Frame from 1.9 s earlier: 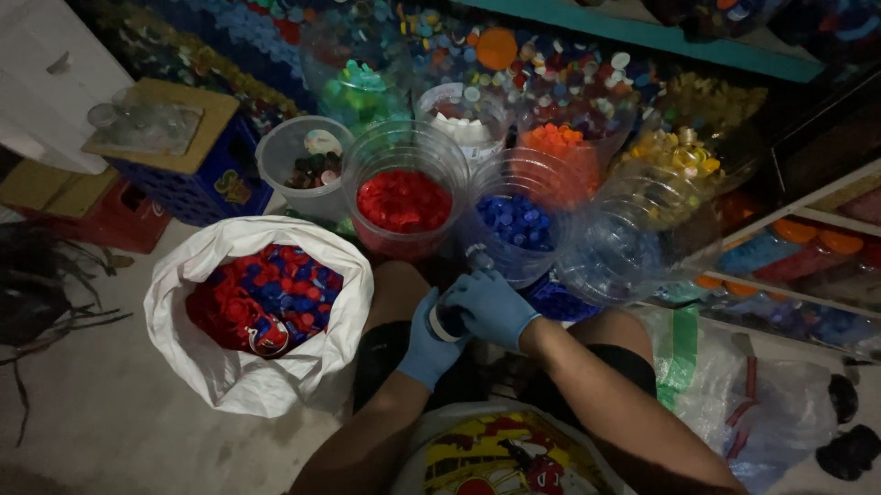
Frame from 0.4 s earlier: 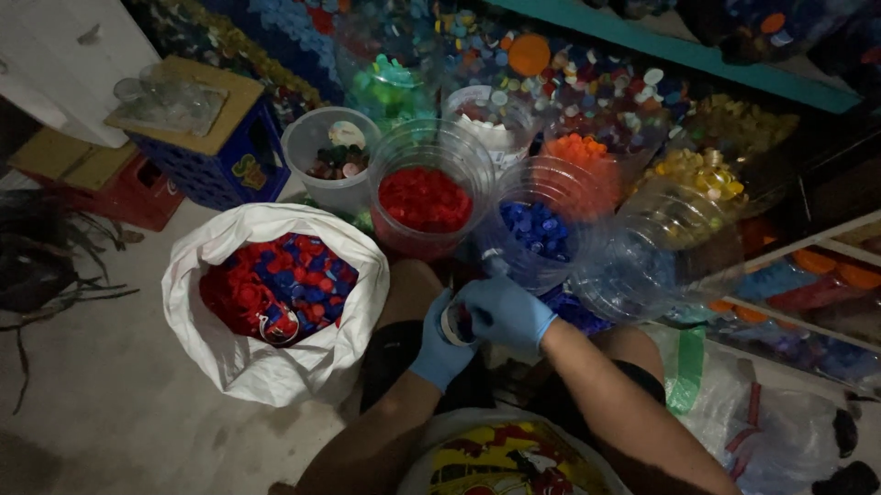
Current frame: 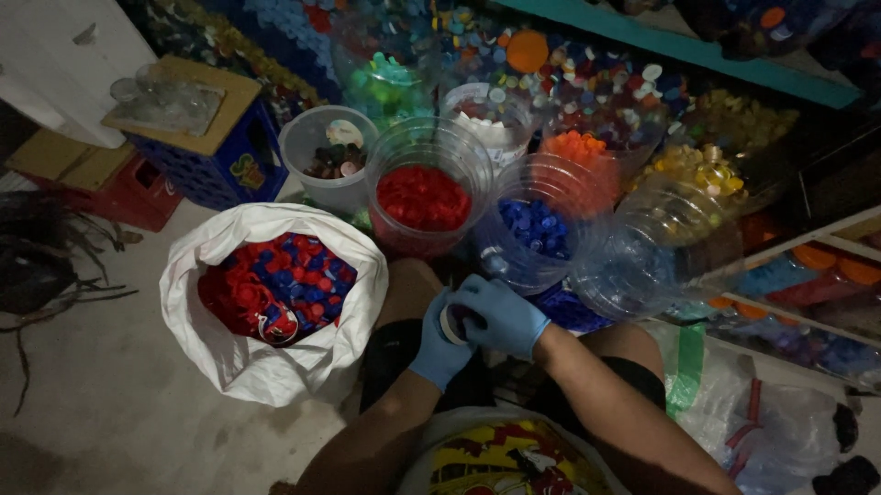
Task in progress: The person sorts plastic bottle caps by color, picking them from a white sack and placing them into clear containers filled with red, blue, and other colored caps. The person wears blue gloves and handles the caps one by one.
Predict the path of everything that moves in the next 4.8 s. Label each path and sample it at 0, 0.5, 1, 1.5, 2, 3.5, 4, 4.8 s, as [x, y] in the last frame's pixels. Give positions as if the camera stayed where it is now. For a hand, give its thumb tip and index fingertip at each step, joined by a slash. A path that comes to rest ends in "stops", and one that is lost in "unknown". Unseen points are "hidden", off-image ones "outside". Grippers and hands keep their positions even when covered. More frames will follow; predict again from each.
left hand: [444, 294]/[460, 291] [449, 287]/[470, 278] [446, 287]/[468, 282] [463, 300]/[470, 293] [456, 290]/[479, 287] [467, 283]/[499, 280] [466, 269]/[481, 281] [441, 284]/[484, 273]
right hand: [464, 322]/[454, 308] [470, 251]/[461, 227] [442, 154]/[451, 160] [479, 285]/[466, 271] [501, 310]/[487, 290] [481, 314]/[481, 302] [482, 310]/[479, 314] [564, 196]/[567, 176]

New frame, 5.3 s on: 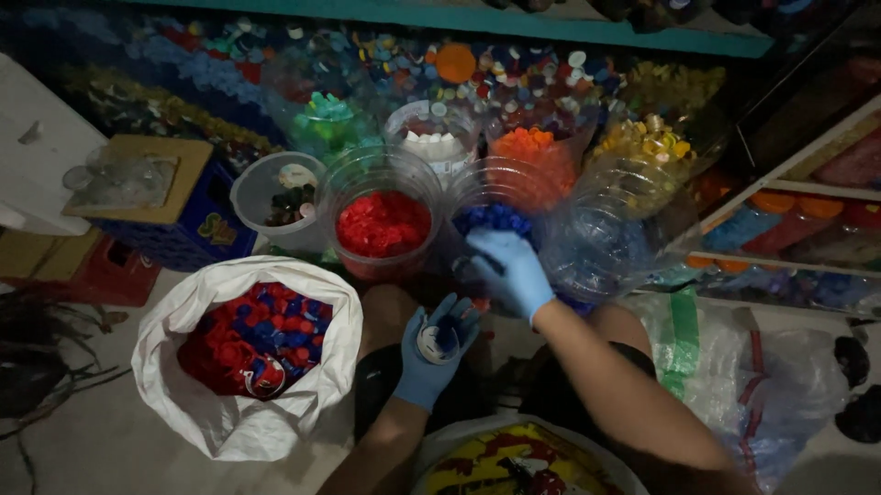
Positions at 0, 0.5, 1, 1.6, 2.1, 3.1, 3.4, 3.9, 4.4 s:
small blue bottle cap: hidden hidden hidden [461, 271] [506, 195] hidden hidden hidden hidden
small dark blue bottle cap: hidden hidden hidden hidden hidden hidden [487, 287] [519, 208] hidden
left hand: [415, 312]/[450, 293] [421, 310]/[449, 300] [420, 310]/[436, 311] [424, 309]/[455, 300] [422, 311]/[455, 296] [422, 310]/[457, 295] [420, 309]/[454, 293] stops
right hand: [474, 259]/[468, 241] [456, 333]/[438, 314] [462, 325]/[440, 310] [461, 318]/[456, 302] [508, 211]/[510, 186] [464, 343]/[463, 324] [491, 301]/[486, 276] [504, 213]/[512, 190] [460, 322]/[457, 302]

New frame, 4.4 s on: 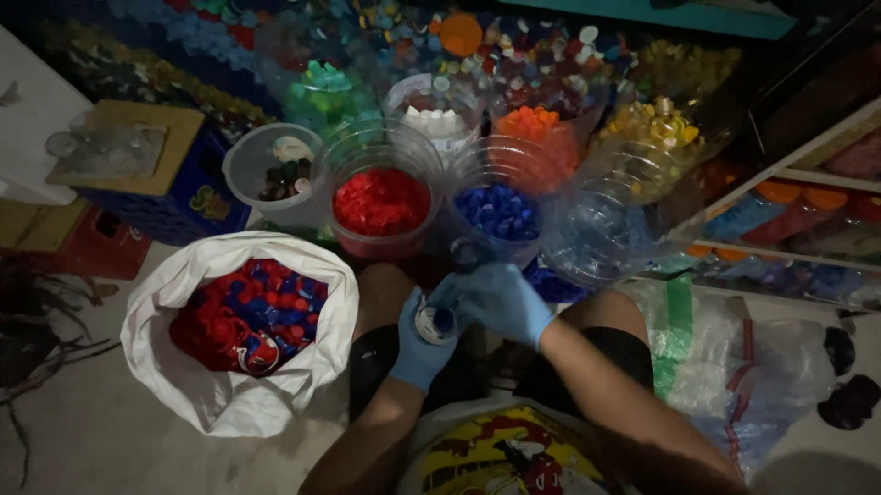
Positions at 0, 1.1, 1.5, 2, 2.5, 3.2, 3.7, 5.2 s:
dark blue lid with white inside: [435, 323] [430, 328] [433, 325] [431, 329] [434, 325] [433, 327] [434, 330] [468, 300]
small blue bottle cap: hidden hidden [444, 320] [445, 323] [447, 319] [451, 314] [517, 193] hidden
left hand: [418, 285]/[449, 269] [414, 289]/[452, 275] [417, 288]/[448, 280] [410, 293]/[451, 274] [419, 286]/[455, 272] [415, 284]/[458, 274] [411, 292]/[452, 273] [468, 296]/[481, 287]
right hand: [458, 304]/[455, 284] [431, 333]/[428, 309] [449, 301]/[447, 266] [509, 200]/[522, 167] [458, 306]/[456, 285] [448, 315]/[445, 306] [518, 197]/[514, 187] [471, 321]/[486, 270]

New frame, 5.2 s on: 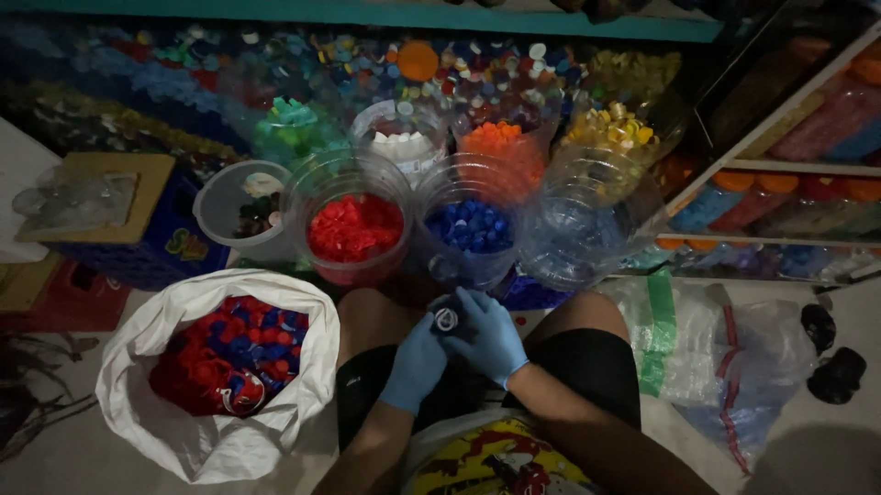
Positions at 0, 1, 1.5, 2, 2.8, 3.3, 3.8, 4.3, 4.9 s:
dark blue lid with white inside: [446, 319] [479, 205] [443, 243] stops
left hand: [440, 315]/[453, 305] [439, 320]/[453, 300] [425, 315]/[446, 301] [311, 323]/[306, 315] [160, 336]/[146, 327] [186, 359]/[180, 359] [201, 357]/[192, 358] [195, 371]/[200, 362] [168, 373]/[180, 361]
right hand: [445, 340]/[454, 288] [478, 218]/[501, 170] [473, 325]/[468, 314] [465, 330]/[462, 322] [457, 330]/[457, 323] [446, 336]/[443, 330] [450, 343]/[450, 340] [448, 344]/[442, 332] [449, 339]/[450, 331]

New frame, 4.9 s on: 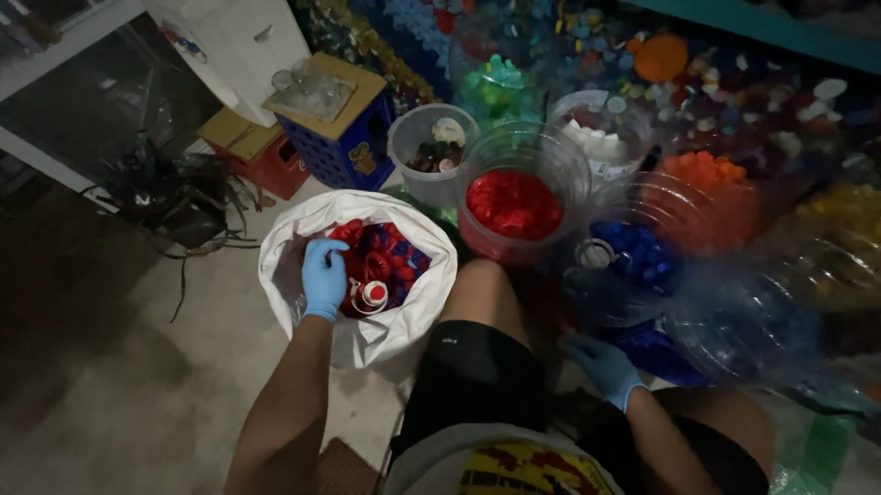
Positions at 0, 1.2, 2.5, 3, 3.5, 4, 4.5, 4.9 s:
dark blue lid with white rim and logo: [369, 296] [550, 331] [599, 368] [602, 372] [620, 389] [650, 395] [695, 288] [690, 217]
red plastic piece with ring: [352, 261] [531, 283] [594, 319] [587, 318] [580, 321] [580, 319] [579, 334] [578, 334]
left hand: [334, 251]/[346, 247] [495, 267]/[499, 261] [576, 309]/[577, 307] [569, 305]/[571, 299] [557, 296]/[558, 293] [549, 287]/[549, 285] [553, 297]/[551, 297] [556, 301]/[554, 299]
right hand: [564, 349]/[567, 341] [560, 378]/[606, 320] [591, 394]/[614, 374] [606, 399]/[617, 364] [623, 417]/[619, 360] [647, 418]/[651, 356] [683, 307]/[720, 259] [679, 233]/[732, 187]

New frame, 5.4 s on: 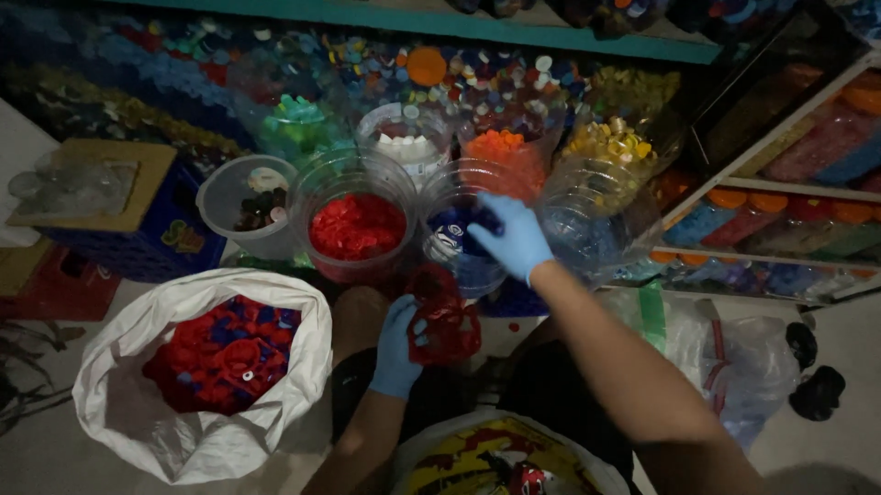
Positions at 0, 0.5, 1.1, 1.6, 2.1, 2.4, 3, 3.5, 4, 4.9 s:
small red bottle cap: hidden hidden hidden hidden hidden hidden [439, 284] [379, 197] hidden hidden
right hand: [472, 232]/[481, 197] [445, 348]/[444, 319] [456, 353]/[458, 334] [462, 355]/[457, 338] [461, 346]/[455, 330] [458, 348]/[457, 336] [436, 297]/[434, 279] [377, 206]/[374, 191] [389, 214]/[388, 198] [450, 287]/[444, 267]

